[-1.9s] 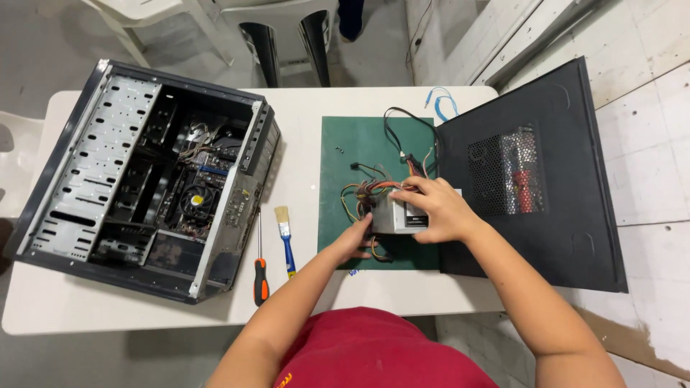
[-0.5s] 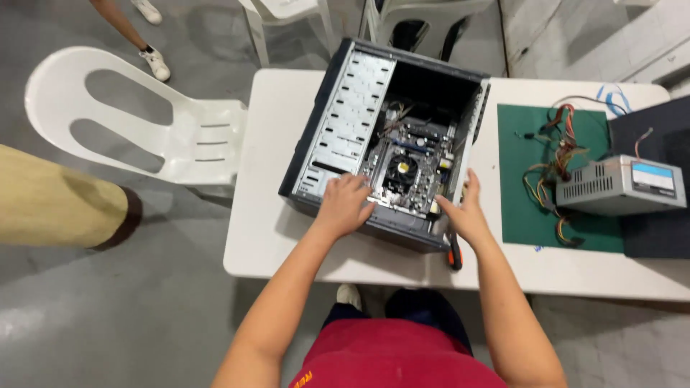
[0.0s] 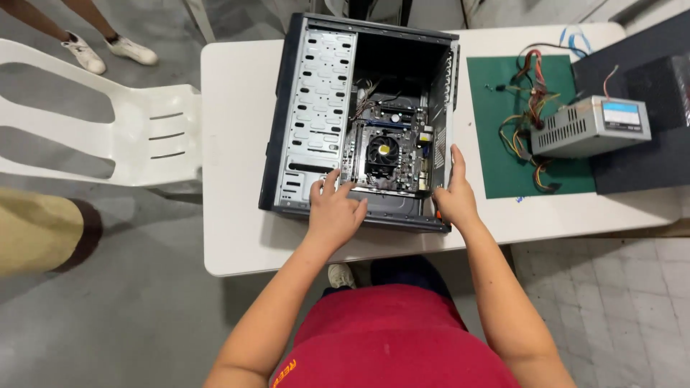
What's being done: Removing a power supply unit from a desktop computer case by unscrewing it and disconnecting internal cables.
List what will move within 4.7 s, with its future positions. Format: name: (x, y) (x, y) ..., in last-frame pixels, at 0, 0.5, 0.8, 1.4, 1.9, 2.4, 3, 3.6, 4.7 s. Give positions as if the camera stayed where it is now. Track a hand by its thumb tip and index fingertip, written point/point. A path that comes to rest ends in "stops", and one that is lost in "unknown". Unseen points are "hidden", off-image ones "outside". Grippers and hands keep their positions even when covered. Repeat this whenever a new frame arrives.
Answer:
grey power supply unit with wires: (592, 127) (592, 127) (592, 127) (592, 127) (592, 127) (587, 125) (600, 98) (669, 84) outside
black SATA data cable: (542, 45) (542, 45) (542, 45) (542, 45) (542, 45) (542, 45) (542, 45) (542, 45) (583, 20)
left hand: (366, 202)/(356, 211) (390, 169)/(383, 143) (404, 150)/(386, 134) (401, 152)/(384, 135) (450, 179)/(428, 158) (526, 122)/(529, 82) (565, 33)/(550, 33) (647, 42)/(668, 26) (558, 21)/(542, 37)
right hand: (438, 194)/(453, 146) (437, 190)/(451, 144) (438, 189)/(451, 143) (436, 188)/(452, 143) (448, 151)/(458, 126) (588, 146)/(586, 89) (626, 113)/(652, 52) outside outside

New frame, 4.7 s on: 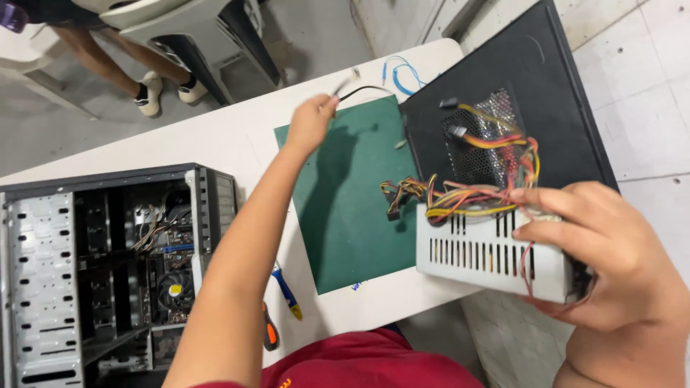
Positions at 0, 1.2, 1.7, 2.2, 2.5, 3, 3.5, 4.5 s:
grey power supply unit with wires: (498, 246) (378, 150) (388, 179) (375, 190) (372, 164) (372, 140) stops
black SATA data cable: (372, 87) (242, 203) (257, 168) (244, 172) (227, 169) (266, 195) (312, 181) (412, 226)
left hand: (335, 102)/(328, 120) (223, 265)/(238, 277) (277, 213)/(292, 222) (260, 221)/(277, 232) (249, 268)/(277, 277) (248, 300)/(282, 305) (290, 308)/(321, 312) (378, 320)/(386, 307)
right hand: (521, 288)/(516, 231) (384, 171)/(364, 146) (385, 204)/(349, 175) (363, 212)/(324, 179) (361, 183)/(328, 149) (361, 163)/(336, 140) (396, 176)/(401, 116) (454, 169)/(476, 135)

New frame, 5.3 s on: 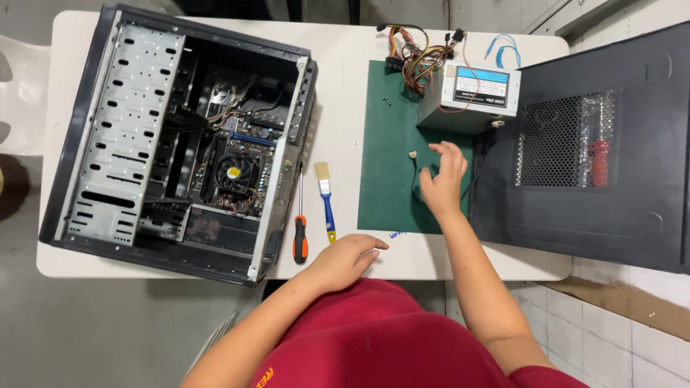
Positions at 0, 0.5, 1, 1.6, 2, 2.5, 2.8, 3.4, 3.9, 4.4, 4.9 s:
open black computer case: (179, 145) (183, 153) (198, 149) (207, 149) (180, 144) (177, 147) (160, 168) (209, 162) (219, 157) stops
orange and black screwdriver: (300, 224) (300, 224) (300, 224) (300, 224) (313, 209) (305, 224) (311, 260) hidden hidden hidden hidden
bundle of thin case wires: (231, 108) (231, 108) (231, 108) (231, 108) (231, 108) (231, 108) (231, 108) (231, 108) (231, 108) (276, 164) (275, 165)
left hand: (375, 252)/(385, 247) (196, 186)/(175, 156) (158, 198)/(137, 157) (157, 198)/(141, 157) (117, 176)/(108, 135) (243, 221)/(247, 199) (199, 274)/(208, 254) (179, 275)/(204, 256) (193, 220)/(201, 200) (200, 175)/(203, 170) (205, 179)/(205, 170)
right hand: (427, 172)/(432, 148) (334, 193)/(338, 174) (271, 213)/(294, 159) (267, 217)/(295, 171) (291, 240)/(291, 224) (307, 183)/(310, 154) (294, 211)/(280, 203) (303, 261)/(297, 254) (265, 236)/(276, 224) (285, 185)/(290, 170) (289, 180)/(293, 170)

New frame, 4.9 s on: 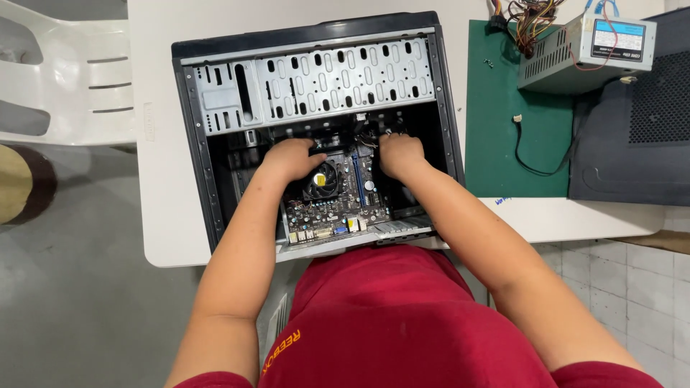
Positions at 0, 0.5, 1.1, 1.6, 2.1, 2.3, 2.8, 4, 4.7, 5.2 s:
left hand: (323, 155)/(311, 147) (320, 153)/(308, 146) (312, 150)/(297, 148) (311, 148)/(297, 146) (309, 144)/(298, 145) (309, 144)/(298, 145) (306, 145)/(296, 145) (291, 161)/(269, 157) (285, 172)/(278, 182) (265, 175)/(265, 174)
right hand: (389, 153)/(390, 143) (392, 146)/(392, 141) (404, 139)/(400, 136) (393, 139)/(389, 134) (387, 144)/(390, 134) (375, 162)/(387, 142) (390, 150)/(392, 143) (395, 149)/(393, 141) stops

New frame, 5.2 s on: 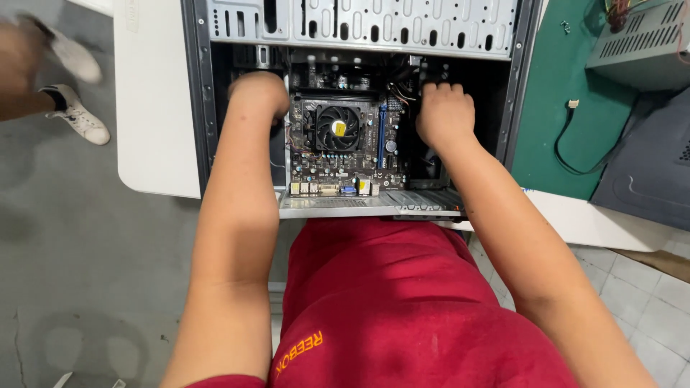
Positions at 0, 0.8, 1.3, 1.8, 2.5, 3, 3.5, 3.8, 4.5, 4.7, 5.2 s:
orange and black screwdriver: (461, 211) (461, 211) (461, 211) (461, 211) (461, 211) (463, 209) (464, 208) (465, 186) (477, 189) (483, 184) (483, 184)
bundle of thin case wires: (404, 92) (401, 94) (400, 91) (400, 88) (399, 87) (415, 102) (422, 107) (417, 106) (401, 97) (416, 86) (426, 96)
left hand: (271, 110)/(270, 107) (297, 110)/(282, 113) (305, 113)/(304, 115) (299, 108)/(303, 121) (298, 107)/(301, 119) (314, 103)/(300, 104) (338, 151)/(349, 108) (410, 153)/(425, 119) (403, 118)/(415, 110) (419, 101)/(421, 89) (445, 138)/(446, 108)
right hand: (425, 115)/(432, 96) (416, 119)/(420, 107) (410, 128)/(414, 105) (414, 123)/(414, 111) (420, 119)/(414, 108) (459, 104)/(456, 97) (477, 173)/(478, 165) (459, 193)/(472, 180) (477, 199)/(479, 181) (478, 199)/(478, 182) (564, 167)/(586, 164)

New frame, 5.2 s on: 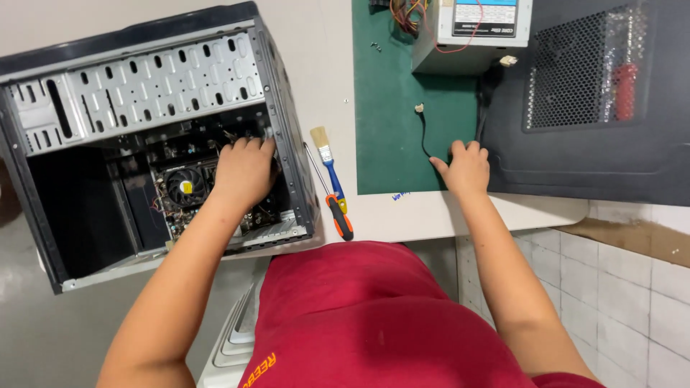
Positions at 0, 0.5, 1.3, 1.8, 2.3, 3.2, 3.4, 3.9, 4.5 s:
black side panel with mesh vent: (588, 92) (596, 93) (580, 110) (626, 126) (606, 124) (574, 120) (556, 116) (544, 117) (551, 110)
left hand: (275, 170)/(270, 144) (335, 171)/(322, 162) (572, 165)/(643, 102) outside unknown
right hand: (434, 163)/(455, 154) (548, 150)/(581, 145) outside outside outside outside outside outside outside

